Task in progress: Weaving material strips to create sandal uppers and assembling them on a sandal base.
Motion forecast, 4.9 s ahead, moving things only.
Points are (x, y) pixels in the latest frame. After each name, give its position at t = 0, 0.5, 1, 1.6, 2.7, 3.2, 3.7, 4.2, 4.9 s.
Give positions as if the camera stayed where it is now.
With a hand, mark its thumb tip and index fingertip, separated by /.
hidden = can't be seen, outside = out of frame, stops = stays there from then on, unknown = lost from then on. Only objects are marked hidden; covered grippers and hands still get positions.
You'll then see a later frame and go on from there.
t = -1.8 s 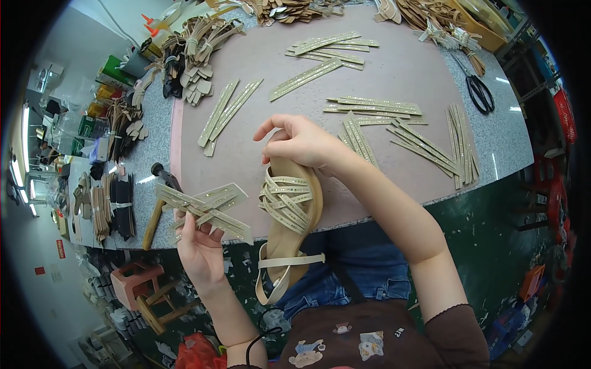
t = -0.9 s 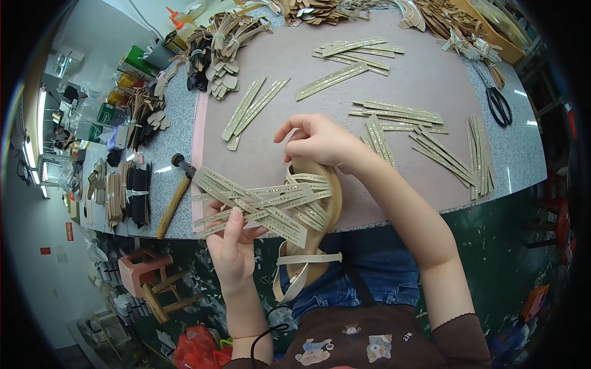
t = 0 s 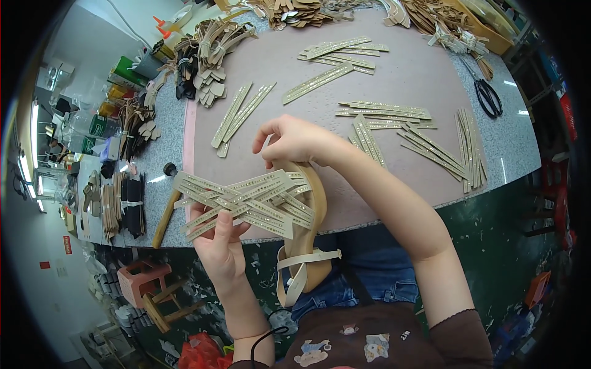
woven gold-studded beige strips: (238, 203) (227, 213) (231, 216) (230, 222) (235, 225) (198, 224) (221, 213) (245, 201) (232, 202)
beige sandal with woven straps: (293, 224) (293, 224) (290, 223) (289, 224) (294, 224) (297, 220) (301, 222) (308, 219) (303, 214)
left hand: (224, 212)/(205, 193) (209, 224)/(195, 205) (196, 231)/(204, 206) (193, 242)/(199, 210) (199, 246)/(199, 208) (182, 233)/(174, 210) (204, 220)/(192, 200) (230, 209)/(213, 190) (215, 210)/(204, 192)

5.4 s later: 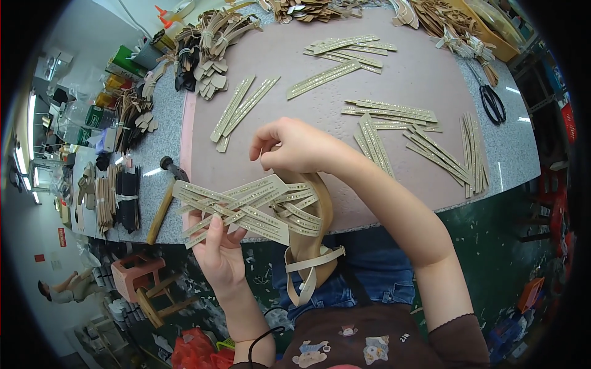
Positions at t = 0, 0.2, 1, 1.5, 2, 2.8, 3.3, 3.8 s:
woven gold-studded beige strips: (232, 208) (230, 210) (230, 215) (230, 217) (230, 242) (212, 272) (208, 272) (218, 245)
beige sandal with woven straps: (305, 221) (304, 222) (302, 226) (302, 229) (297, 231) (253, 267) (253, 267) (297, 227)
right hand: (267, 163)/(260, 161) (267, 165)/(258, 163) (267, 167)/(256, 167) (264, 170)/(255, 169) (270, 184)/(264, 170) (237, 291)/(212, 261) (247, 279)/(229, 258) (325, 279)/(330, 273)

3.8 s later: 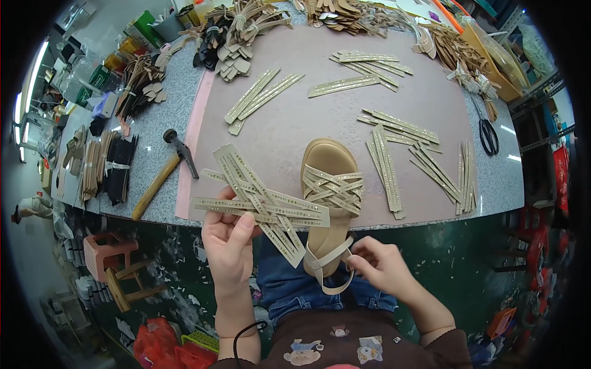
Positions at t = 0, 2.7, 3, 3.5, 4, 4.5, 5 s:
woven gold-studded beige strips: (261, 206) (258, 184) (248, 186) (242, 195) (238, 198) (240, 197) (243, 199)
beige sandal with woven straps: (331, 205) (313, 190) (313, 190) (305, 196) stops
left hand: (249, 218)/(232, 185) (245, 201)/(227, 174) (238, 203)/(219, 177) (231, 209)/(212, 185) (216, 212)/(209, 190) (225, 213)/(211, 190) (240, 220)/(212, 189)
right hand: (356, 258)/(358, 253) (321, 226)/(320, 188) (326, 227)/(322, 197) (320, 231)/(316, 202) (313, 235)/(309, 203) stops

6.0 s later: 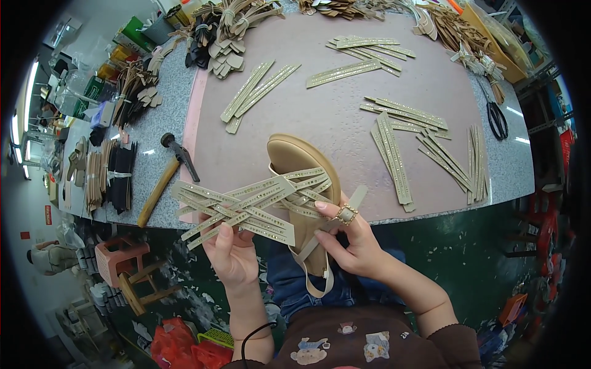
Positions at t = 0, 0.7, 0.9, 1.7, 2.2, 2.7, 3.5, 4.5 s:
woven gold-studded beige strips: (236, 208) (231, 213) (230, 214) (235, 209) (237, 206) (260, 202) (263, 198) (286, 194)
beige sandal with woven straps: (307, 202) (311, 202) (310, 202) (310, 202) (323, 198) stops
left hand: (223, 230)/(201, 202) (200, 240)/(200, 205) (196, 241)/(198, 205) (202, 229)/(197, 204) (207, 224)/(204, 201) (230, 219)/(227, 194) (236, 214)/(233, 189) (258, 210)/(251, 185)
right hand: (323, 239)/(314, 209) (319, 243)/(310, 212) (317, 244)/(308, 213) (325, 239)/(318, 208) (344, 225)/(371, 175) (355, 211)/(359, 200) (361, 212)/(362, 193) (369, 219)/(374, 188)

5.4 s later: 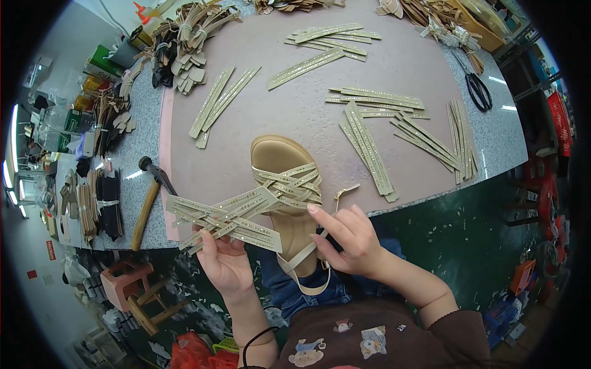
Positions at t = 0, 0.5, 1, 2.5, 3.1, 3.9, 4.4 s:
woven gold-studded beige strips: (225, 220) (222, 223) (220, 226) (254, 313) (246, 291) (266, 268) (269, 266)
left hand: (201, 236)/(195, 215) (197, 238)/(191, 216) (190, 243)/(187, 220) (253, 248)/(250, 238) (246, 245)/(238, 232) (261, 288)/(259, 274) (253, 276)/(249, 267)
right hand: (318, 235)/(314, 207) (312, 238)/(303, 212) (308, 244)/(296, 219) (267, 329)/(272, 321) (251, 307)/(252, 298) (269, 288)/(269, 282) (277, 278)/(283, 273)

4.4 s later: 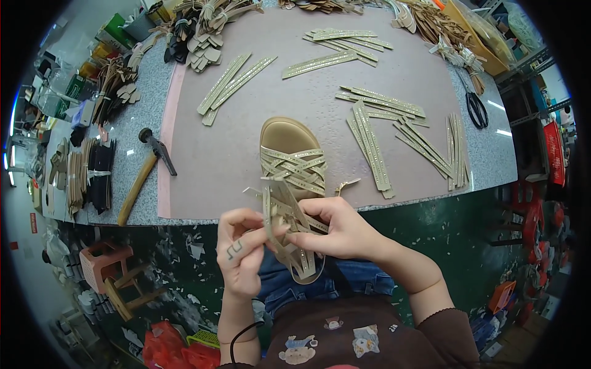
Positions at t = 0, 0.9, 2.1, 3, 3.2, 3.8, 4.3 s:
woven gold-studded beige strips: (288, 226) (287, 221) (280, 225) (279, 235) (280, 237) (250, 237) (266, 248)
left hand: (269, 237)/(268, 224) (272, 236)/(272, 220) (265, 235)/(258, 226) (258, 235)/(250, 224) (266, 233)/(261, 219) (206, 232)/(223, 222) (225, 222)/(235, 228)
right hand: (296, 240)/(301, 236) (296, 239)/(293, 238) (295, 240)/(288, 239) (290, 225)/(294, 229) (286, 227)/(286, 233) (284, 272)/(268, 246) (272, 245)/(260, 229)

